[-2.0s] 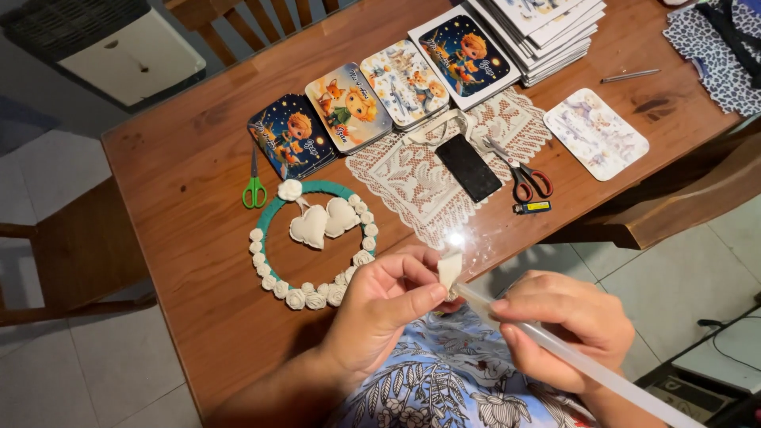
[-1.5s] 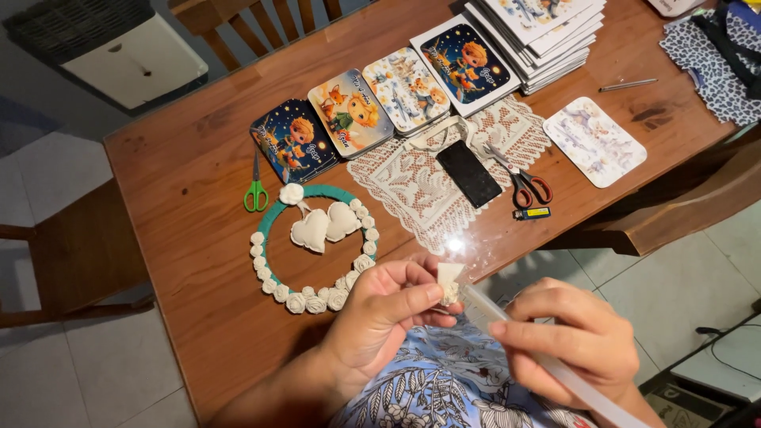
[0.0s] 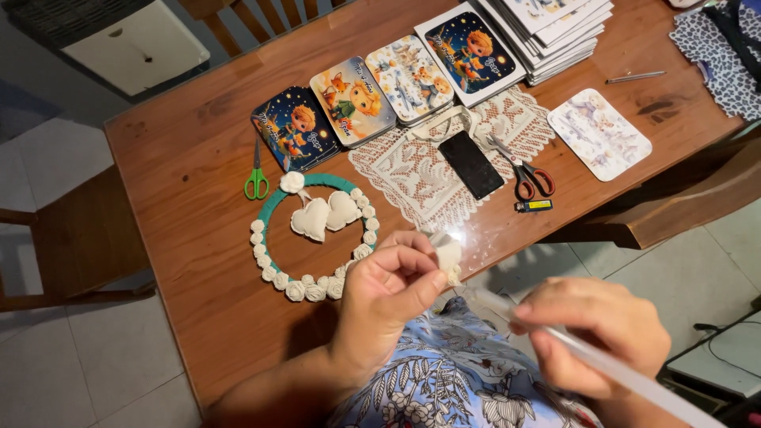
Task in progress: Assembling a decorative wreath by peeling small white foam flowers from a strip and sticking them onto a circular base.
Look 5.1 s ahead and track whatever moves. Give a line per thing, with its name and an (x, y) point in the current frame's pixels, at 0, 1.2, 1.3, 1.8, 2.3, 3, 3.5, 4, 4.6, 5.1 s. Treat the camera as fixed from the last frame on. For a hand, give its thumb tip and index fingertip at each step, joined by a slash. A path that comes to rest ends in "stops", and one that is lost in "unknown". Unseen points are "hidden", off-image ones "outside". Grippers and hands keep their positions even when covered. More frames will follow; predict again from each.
translucent hot glue stick: (583, 353) (548, 363) (539, 367) (543, 357) (480, 236) (480, 215) stops
small white rolled flower with strip tail: (449, 269) (448, 270) (447, 270) (445, 269) (408, 253) (430, 245) (432, 242) (451, 240) (471, 278) (474, 287)
left hand: (443, 281)/(436, 274) (437, 274)/(436, 272) (437, 272)/(437, 272) (435, 274)/(434, 271) (396, 260)/(395, 257) (422, 251)/(416, 250) (429, 253)/(437, 241) (447, 288)/(431, 267) (460, 280)/(463, 270) (460, 285)/(470, 277)
right hand: (527, 332)/(514, 317) (501, 338)/(486, 319) (505, 357)/(478, 325) (516, 325)/(489, 303) (487, 249)/(511, 253) (437, 270)/(444, 265) (456, 266)/(450, 254) (464, 247)/(474, 250) (474, 278)/(490, 281) (476, 287)/(490, 291)

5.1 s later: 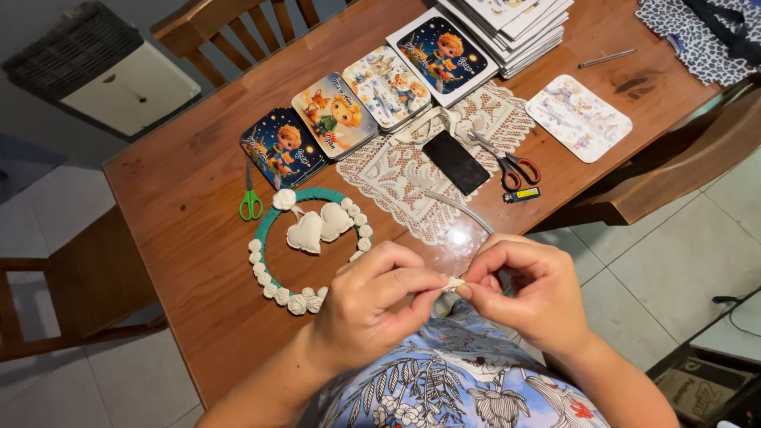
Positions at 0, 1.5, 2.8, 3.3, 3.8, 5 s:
small white rolled flower with strip tail: (453, 285) (453, 294) (458, 297) (472, 287) (530, 301) (547, 318)
left hand: (437, 286)/(443, 276) (443, 289)/(437, 287) (444, 300)/(442, 296) (402, 295)/(418, 226) (528, 321)/(542, 283) (545, 312)/(528, 301)
right hand: (458, 285)/(471, 289) (466, 300)/(474, 299) (465, 309)/(475, 289) (497, 297)/(493, 289) (542, 307)/(545, 302) (559, 320)/(564, 313)

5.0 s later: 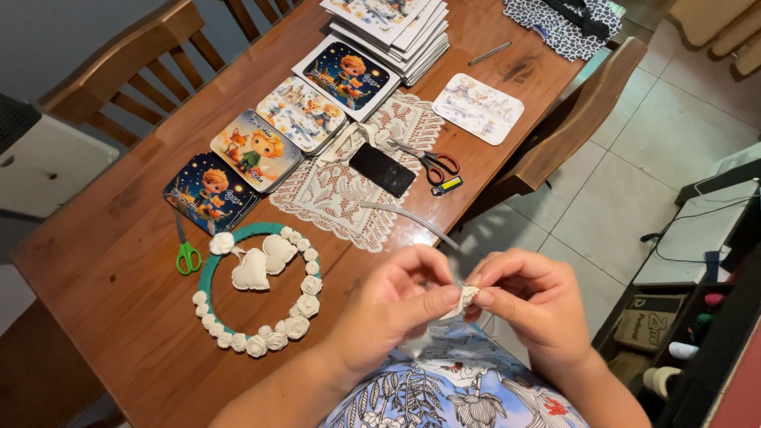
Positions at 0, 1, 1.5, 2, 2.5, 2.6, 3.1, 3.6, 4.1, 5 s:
small white rolled flower with strip tail: (465, 297) (448, 275) (455, 268) (450, 275) (452, 275) (453, 271) (444, 273) stops
left hand: (459, 293)/(445, 287) (437, 280)/(444, 268) (440, 268)/(440, 265) (439, 267)/(429, 277) (441, 276)/(438, 267) (440, 280)/(439, 266) (431, 274)/(432, 264) (428, 269)/(426, 283) (437, 273)/(431, 266) (440, 277)/(438, 272)
right hand: (476, 297)/(479, 289) (452, 280)/(458, 275) (459, 278)/(469, 272) (458, 278)/(467, 272) (459, 281)/(467, 272) (460, 280)/(469, 270) (447, 282)/(449, 269) (462, 286)/(457, 272) (460, 285)/(457, 270) (455, 287)/(453, 275)

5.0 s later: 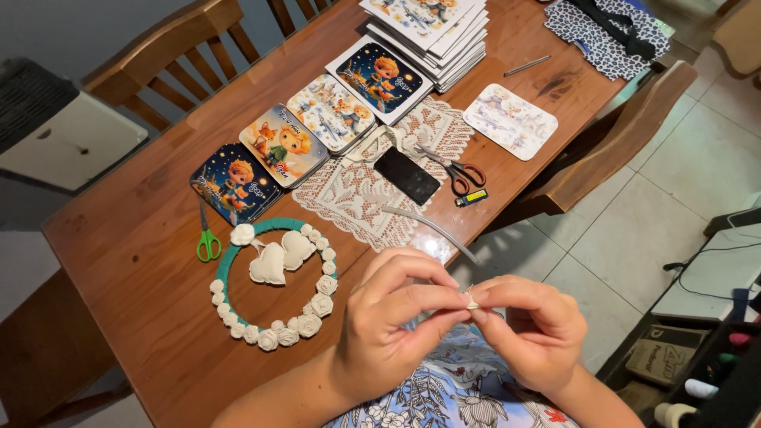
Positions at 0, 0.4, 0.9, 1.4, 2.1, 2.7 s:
small white rolled flower with strip tail: (471, 302) (472, 298) (493, 296) (502, 297) (489, 302) (488, 291)
left hand: (468, 306)/(467, 301) (464, 310)/(452, 281) (480, 321)/(463, 297) (486, 296)/(488, 285) (481, 300)/(476, 307) (488, 302)/(482, 288)
right hand: (479, 313)/(477, 301) (489, 309)/(492, 298) (506, 301)/(510, 294) (510, 299)/(513, 293) (502, 301)/(504, 292) (497, 302)/(506, 294)

